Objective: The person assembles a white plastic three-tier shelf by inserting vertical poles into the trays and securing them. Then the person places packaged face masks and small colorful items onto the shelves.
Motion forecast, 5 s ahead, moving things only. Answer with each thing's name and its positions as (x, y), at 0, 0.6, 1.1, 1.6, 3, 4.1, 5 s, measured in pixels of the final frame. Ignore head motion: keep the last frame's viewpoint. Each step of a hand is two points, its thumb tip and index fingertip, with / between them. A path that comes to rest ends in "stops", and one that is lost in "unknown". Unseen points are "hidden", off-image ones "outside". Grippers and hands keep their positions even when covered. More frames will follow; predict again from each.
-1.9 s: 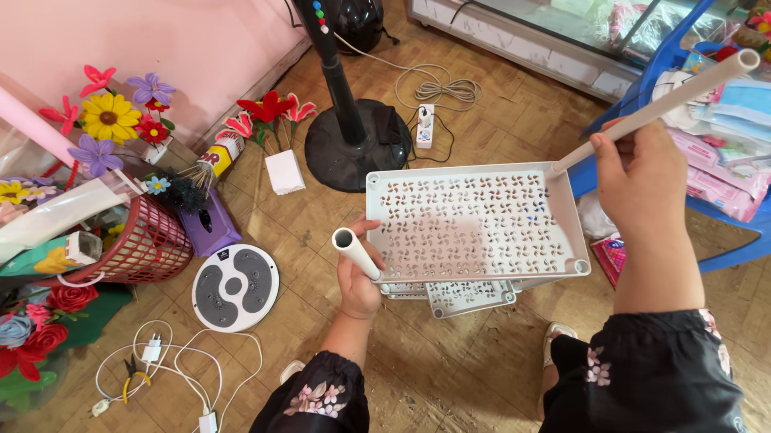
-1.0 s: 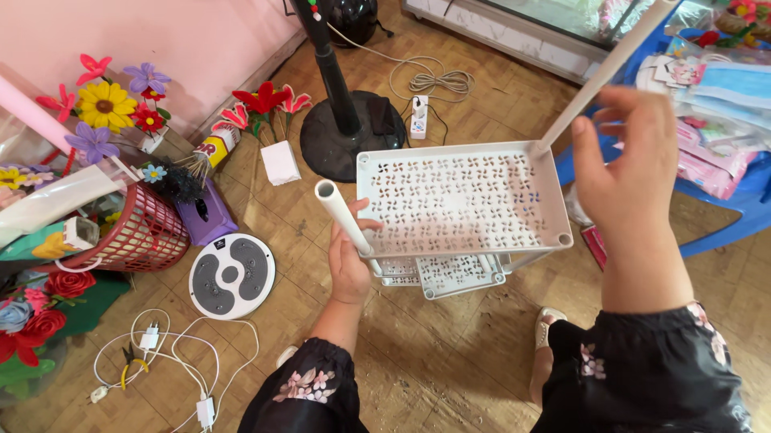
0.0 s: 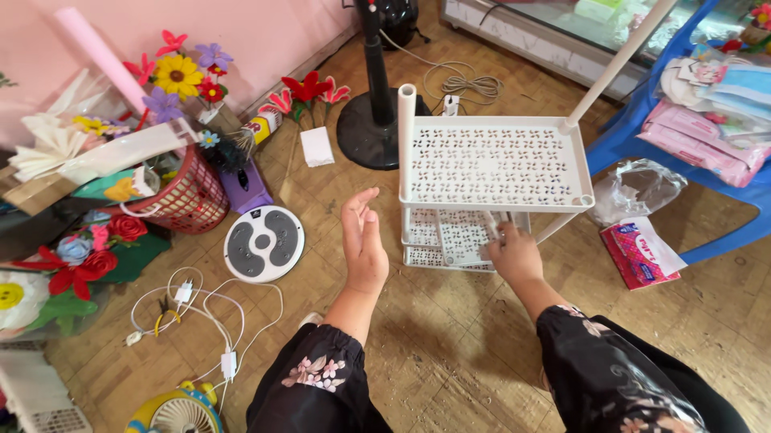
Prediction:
white plastic pole: (492, 229) (483, 273) (507, 267) (700, 219) (654, 141) (654, 142) (647, 145)
left hand: (371, 212)/(372, 192) (423, 262)/(428, 246) (456, 269)/(457, 251) (395, 226)/(387, 202) (401, 182)/(396, 166) (401, 185)/(397, 171) (399, 198)/(382, 170)
right hand: (495, 240)/(499, 228) (555, 217)/(548, 219) (568, 240)/(560, 210) (602, 209)/(609, 204) (577, 185)/(586, 186) (576, 187)/(584, 187) (486, 260)/(489, 235)

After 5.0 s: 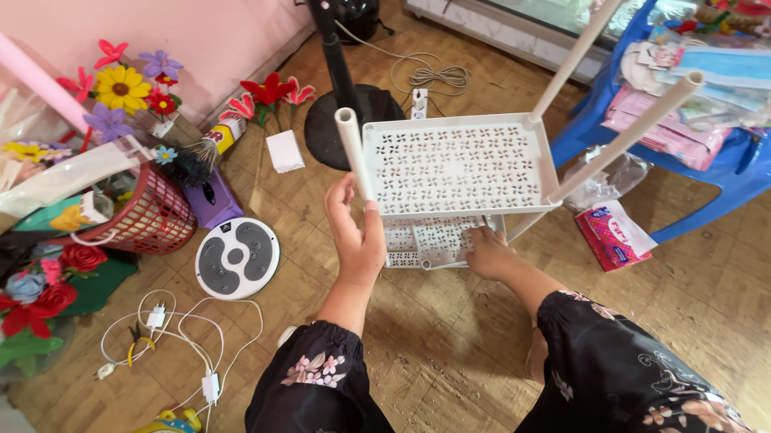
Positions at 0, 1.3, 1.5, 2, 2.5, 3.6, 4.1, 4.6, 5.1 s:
white plastic pole: (489, 224) (464, 255) (477, 251) (512, 249) (509, 250) (420, 275) (233, 241) (286, 143) (319, 97)
left hand: (372, 205)/(352, 177) (361, 225)/(351, 201) (398, 236)/(405, 226) (456, 292)/(460, 276) (447, 282)/(448, 261) (436, 282)/(448, 255) (261, 218)/(269, 205) (316, 137)/(306, 125) (344, 121)/(341, 95)
right hand: (471, 256)/(472, 230) (481, 226)/(479, 226) (519, 212)/(513, 216) (556, 221)/(554, 198) (547, 232)/(544, 211) (487, 245)/(477, 241) (447, 278)/(446, 278) (437, 289)/(438, 279) (435, 299)/(433, 284)

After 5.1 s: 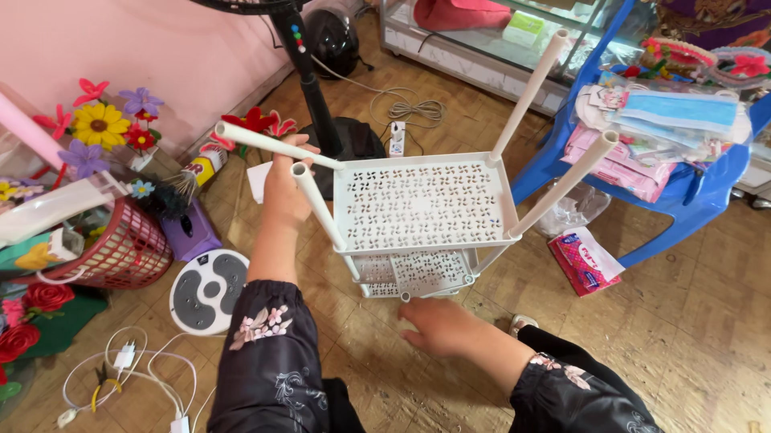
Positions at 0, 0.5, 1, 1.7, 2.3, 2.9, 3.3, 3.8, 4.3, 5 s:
white plastic pole: (279, 147) (314, 114) (322, 112) (322, 112) (322, 102) (306, 111) (285, 133) (307, 121) (335, 108) (332, 116)
left hand: (309, 166)/(304, 142) (325, 142)/(329, 136) (288, 198)/(283, 174) (298, 197)/(295, 183) (343, 161)/(339, 151) (264, 137)/(257, 129) (251, 100)/(244, 111) (280, 79)/(269, 87) (321, 61)/(307, 64) (318, 77)/(316, 80)
right hand: (404, 339)/(403, 322) (406, 340)/(402, 322) (422, 318)/(420, 305) (442, 308)/(436, 295) (430, 317)/(432, 302) stops

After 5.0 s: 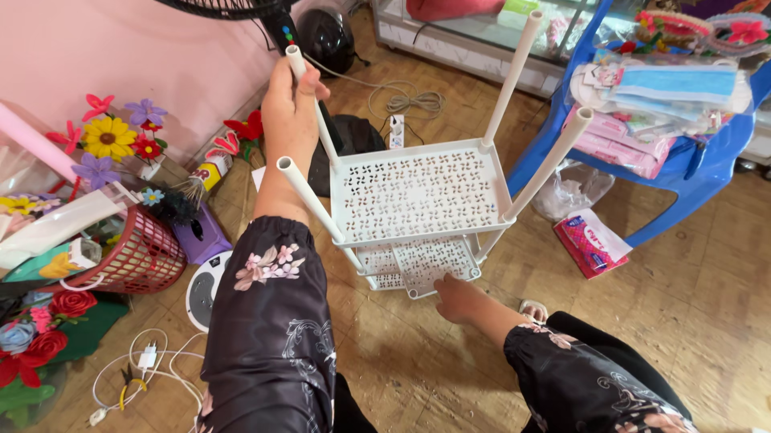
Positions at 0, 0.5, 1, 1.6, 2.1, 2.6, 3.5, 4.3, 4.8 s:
white plastic pole: (314, 107) (325, 98) (306, 124) (278, 173) (278, 173) (278, 173) (278, 173) hidden hidden
white perforated plastic tray: (436, 265) (434, 265) (434, 266) (440, 249) (459, 286) (491, 289) (439, 51) (436, 94) (435, 104)
left hand: (312, 72)/(311, 75) (331, 122)/(326, 117) (326, 136)/(320, 128) (332, 252)/(339, 247) (363, 285)/(368, 287) (382, 316)/(370, 262) (276, 90)/(270, 47) (296, 118)/(296, 96) (300, 54)/(323, 68)
right hand: (439, 305)/(440, 288) (439, 305)/(440, 290) (446, 298)/(440, 288) (448, 254)/(448, 249) (560, 245)/(550, 263) (623, 267)/(606, 251) (587, 34)/outside (566, 60)/(555, 38) (568, 74)/(558, 49)

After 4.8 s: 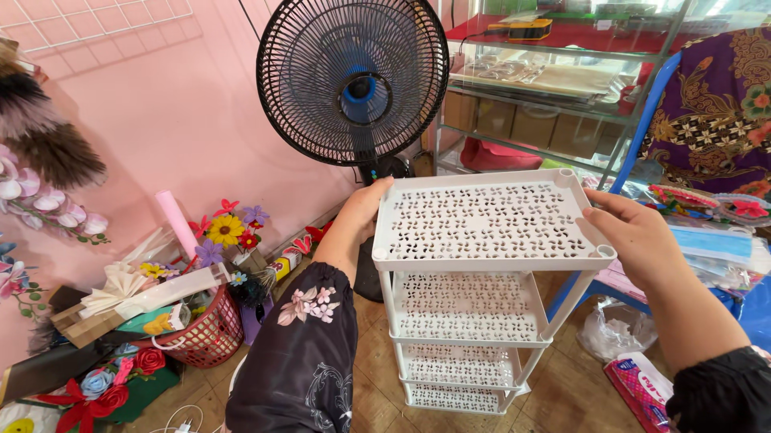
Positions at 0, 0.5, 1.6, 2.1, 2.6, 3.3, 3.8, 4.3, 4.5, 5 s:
white plastic tiered shelf: (466, 310) (474, 305) (473, 313) (473, 315) (472, 306) (469, 298) (473, 300) (489, 299) (506, 321) (510, 316)
white plastic pole: (570, 301) (570, 301) (570, 301) (570, 301) (570, 301) (570, 301) (570, 301) (584, 279) (586, 286) (588, 272)
white perforated plastic tray: (484, 223) (478, 221) (484, 225) (491, 230) (486, 222) (488, 217) (483, 216) (472, 216) (463, 219) (434, 224)
left hand: (390, 180)/(402, 189) (388, 182)/(402, 191) (385, 185)/(402, 191) (389, 187)/(406, 193) (391, 183)/(406, 190) (424, 222)/(404, 200) (423, 224)/(408, 203) (497, 238)/(496, 219) (577, 256)/(596, 222) (591, 212)/(591, 163)
right hand: (587, 213)/(580, 195) (588, 218)/(577, 203) (657, 56)/(654, 105) (621, 96)/(632, 133) (628, 157)/(655, 192) (600, 143)/(596, 149) (578, 176)/(564, 173) (592, 252)/(575, 238) (576, 259)/(561, 251) (576, 260)/(553, 252)

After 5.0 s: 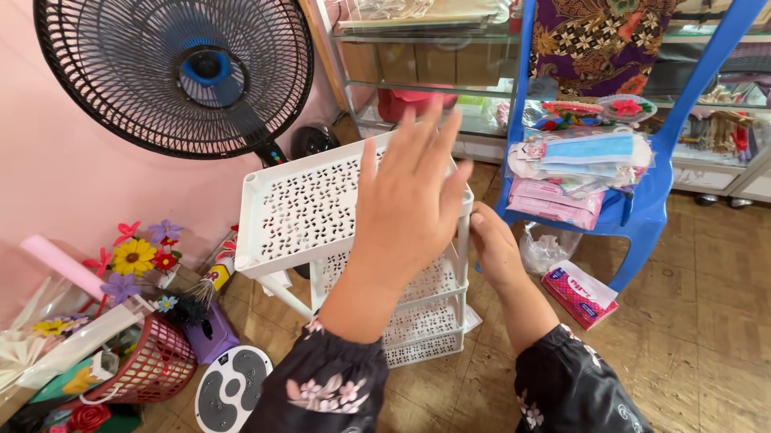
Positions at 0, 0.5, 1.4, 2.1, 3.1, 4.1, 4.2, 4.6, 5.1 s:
white plastic tiered shelf: (422, 291) (410, 271) (391, 274) (393, 269) (381, 267) (370, 269) (372, 267) stops
white plastic pole: (464, 247) (469, 242) (442, 173) stops
white perforated plastic tray: (343, 204) (358, 196) (372, 185) (377, 179) (326, 185) (289, 193) stops
crumpled white tissue: (471, 319) (471, 319) (471, 319) (471, 319) (458, 315) (531, 307) (531, 322) (525, 279) (525, 263)
left hand: (458, 179)/(446, 125) (441, 160)/(415, 104) (309, 323)/(314, 305) (346, 314)/(347, 313) (338, 325)/(340, 323) (332, 332)/(324, 317) (333, 329)/(327, 315) stops
right hand: (478, 217)/(456, 212) (496, 204)/(472, 206) (487, 300)/(482, 279) (460, 271)/(465, 259) (475, 340)/(460, 326) (534, 297)/(550, 275) (529, 310)/(538, 294) (539, 276)/(540, 270) (525, 287)/(525, 272)

